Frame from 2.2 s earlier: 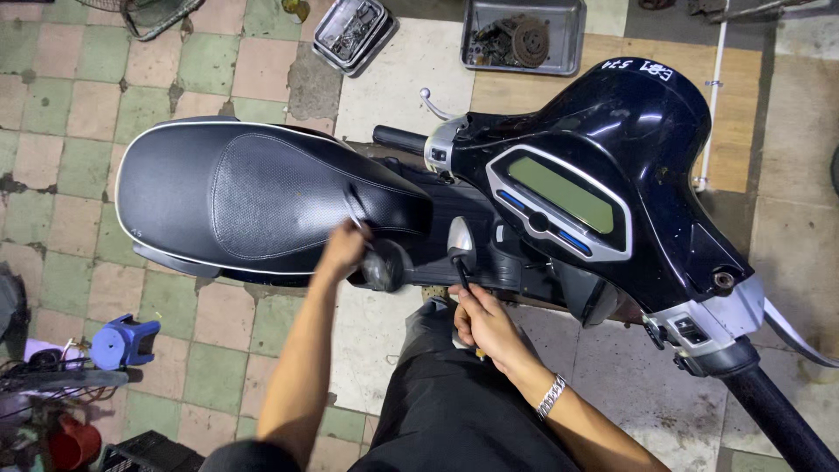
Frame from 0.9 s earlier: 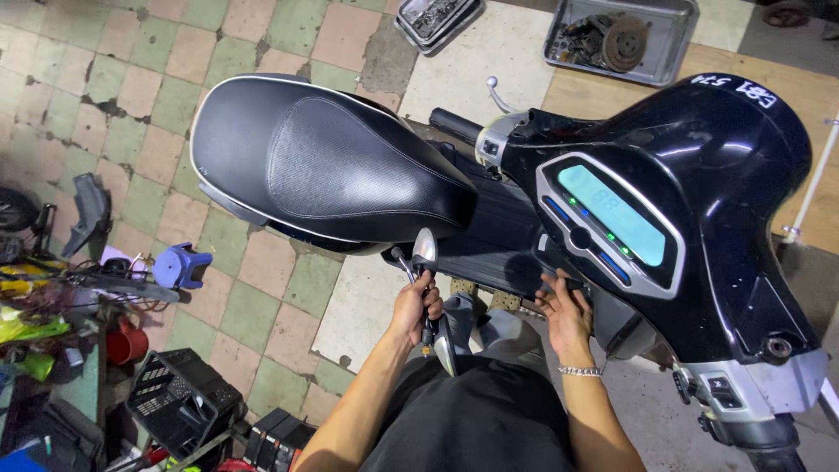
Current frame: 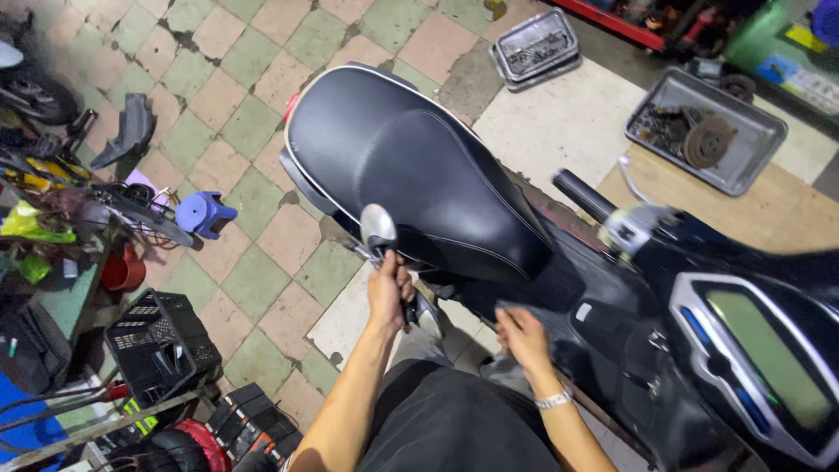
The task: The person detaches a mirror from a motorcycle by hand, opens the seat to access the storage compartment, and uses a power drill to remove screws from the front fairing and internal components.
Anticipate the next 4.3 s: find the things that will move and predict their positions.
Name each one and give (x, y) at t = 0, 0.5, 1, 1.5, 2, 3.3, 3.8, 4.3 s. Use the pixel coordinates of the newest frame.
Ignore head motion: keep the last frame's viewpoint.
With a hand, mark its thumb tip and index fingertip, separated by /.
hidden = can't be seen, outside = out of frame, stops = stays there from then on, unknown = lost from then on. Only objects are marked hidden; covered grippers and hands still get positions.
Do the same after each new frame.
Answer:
chrome rear-view mirror: (378, 228) (274, 196) (374, 151) (454, 165) (404, 149) (241, 168) (252, 163) (400, 157)
chrome rear-view mirror: (427, 319) (314, 264) (365, 243) (410, 256) (369, 242) (290, 227) (296, 224) (387, 244)
black scooter seat: (409, 177) (409, 177) (409, 177) (409, 177) (409, 177) (420, 157) (443, 133) hidden
black scooter handlebar with dashboard: (780, 334) (780, 334) (780, 334) (797, 394) (758, 426) hidden hidden hidden
left hand: (390, 251)/(399, 264) (283, 213)/(290, 225) (369, 173)/(357, 200) (441, 185)/(422, 208) (392, 171)/(375, 193) (248, 182)/(256, 201) (259, 176)/(262, 195) (397, 174)/(388, 187)
right hand: (499, 312)/(497, 313) (280, 171)/(282, 149) (620, 350)/(629, 361) outside (487, 437)/outside (281, 147)/(271, 120) (283, 138)/(287, 114) unknown

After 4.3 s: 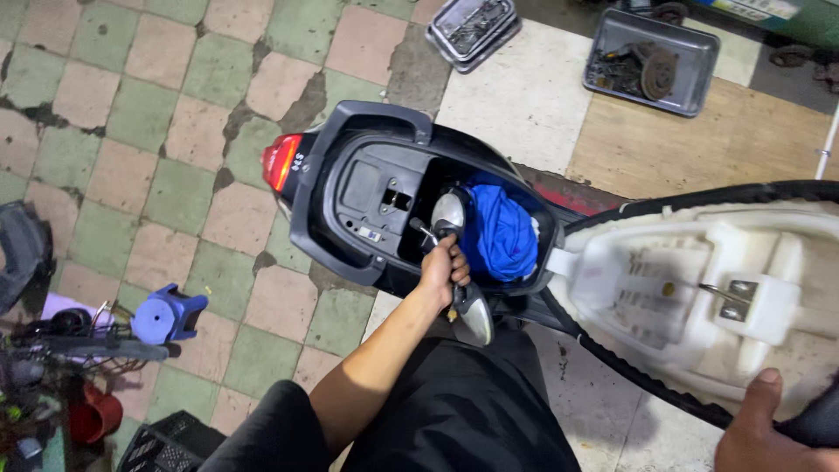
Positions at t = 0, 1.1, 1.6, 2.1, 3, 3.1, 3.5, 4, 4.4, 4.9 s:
chrome rear-view mirror: (475, 316) (503, 253) (509, 248) hidden hidden hidden hidden hidden hidden hidden
black scooter seat: hidden (724, 275) (698, 263) (463, 204) (449, 215) stops
left hand: (450, 234)/(448, 252) (492, 246)/(483, 251) (510, 244)/(494, 255) (349, 251)/(373, 238) (632, 403)/(638, 405) (681, 460)/(685, 453) outside outside outside outside

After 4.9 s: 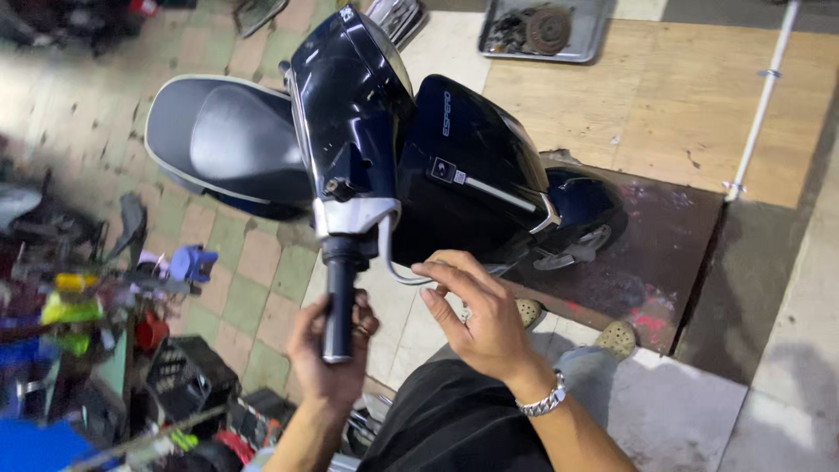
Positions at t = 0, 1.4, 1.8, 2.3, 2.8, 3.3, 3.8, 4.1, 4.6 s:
black scooter handlebar with dashboard: (347, 111) (343, 134) (343, 134) (343, 134) hidden hidden hidden hidden hidden
left hand: (322, 299)/(352, 285) (497, 206)/(487, 199) outside outside outside outside outside outside outside
right hand: (423, 296)/(424, 271) (614, 230)/(605, 222) (656, 28)/(639, 22) outside outside outside outside outside outside

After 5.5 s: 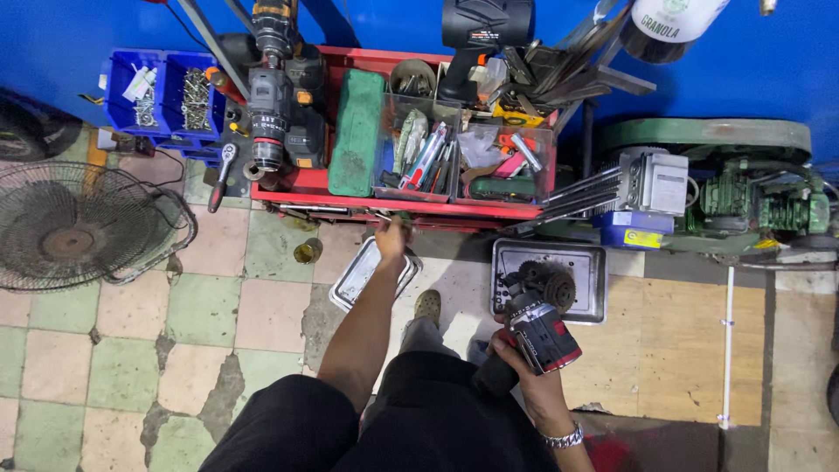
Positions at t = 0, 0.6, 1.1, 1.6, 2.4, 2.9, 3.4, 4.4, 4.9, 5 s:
red and black cordless drill: (535, 338) (532, 359) (539, 358) (536, 357) (575, 425) outside outside outside outside outside
long screwdriver bit: (388, 219) (432, 279) (442, 272) (453, 275) (506, 336) (600, 376) outside outside outside outside
left hand: (396, 212)/(398, 215) (439, 289)/(442, 279) (447, 289)/(450, 277) (488, 305)/(472, 306) (546, 394)/(561, 377) (637, 450)/(667, 438) outside outside outside outside
right hand: (495, 345)/(499, 321) (477, 375)/(472, 354) (488, 379)/(479, 350) (490, 376)/(493, 350) (524, 440)/(522, 415) outside/(591, 455) outside outside outside outside

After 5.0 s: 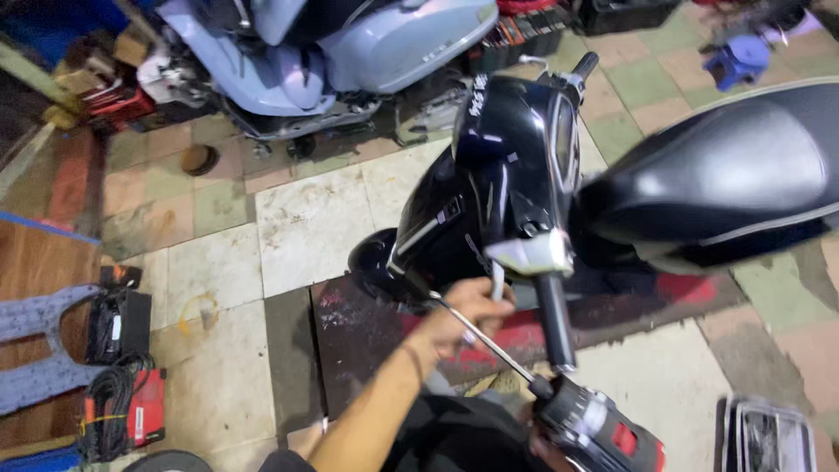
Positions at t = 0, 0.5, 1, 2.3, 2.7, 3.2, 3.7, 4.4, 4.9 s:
red and black cordless drill: (600, 430) (428, 389) (400, 278) (394, 254) (400, 253) (402, 258) (414, 270) (440, 296) (443, 306)
long screwdriver bit: (482, 338) (387, 307) (423, 214) (419, 194) (427, 193) (431, 188) (439, 202) (450, 216) (443, 220)
left hand: (507, 302)/(511, 299) (412, 244)/(432, 260) (436, 200)/(448, 197) (452, 175)/(463, 171) (452, 174)/(467, 171) (449, 165)/(463, 167) (453, 161)/(461, 165) (452, 159)/(458, 162) (437, 166)/(441, 169)
right hand: (542, 433)/(544, 384) (401, 366)/(410, 346) (377, 258)/(384, 254) (377, 232)/(398, 221) (378, 230)/(407, 221) (381, 236)/(405, 224) (391, 253)/(413, 239) (407, 275)/(431, 258) (411, 288)/(429, 271)

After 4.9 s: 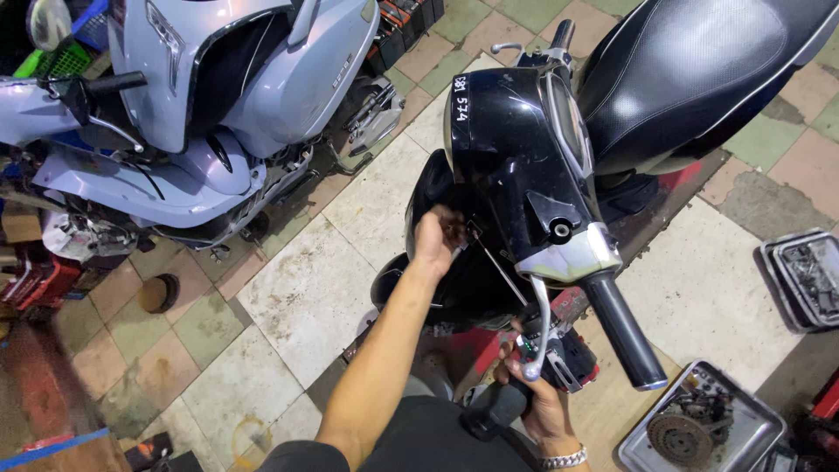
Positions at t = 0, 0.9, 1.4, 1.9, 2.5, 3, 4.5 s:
black scooter handlebar with dashboard: (518, 151) (528, 145) (567, 188) (586, 206) stops
red and black cordless drill: (556, 361) (396, 365) (399, 380) (403, 309) (405, 270) (407, 274) (419, 266)
long screwdriver bit: (498, 269) (421, 287) (448, 305) (471, 282) (472, 262) (481, 263) (504, 253)
left hand: (446, 208)/(452, 209) (457, 96)/(469, 128) (491, 233)/(499, 234) (494, 265)/(501, 272) (488, 262)/(477, 272) (497, 262)/(482, 270) (505, 262)/(489, 259)
right hand: (513, 361)/(513, 328) (365, 341)/(392, 333) (376, 344)/(388, 346) (391, 290)/(419, 306) (401, 253)/(435, 280) (410, 262)/(438, 284) (415, 230)/(432, 234)

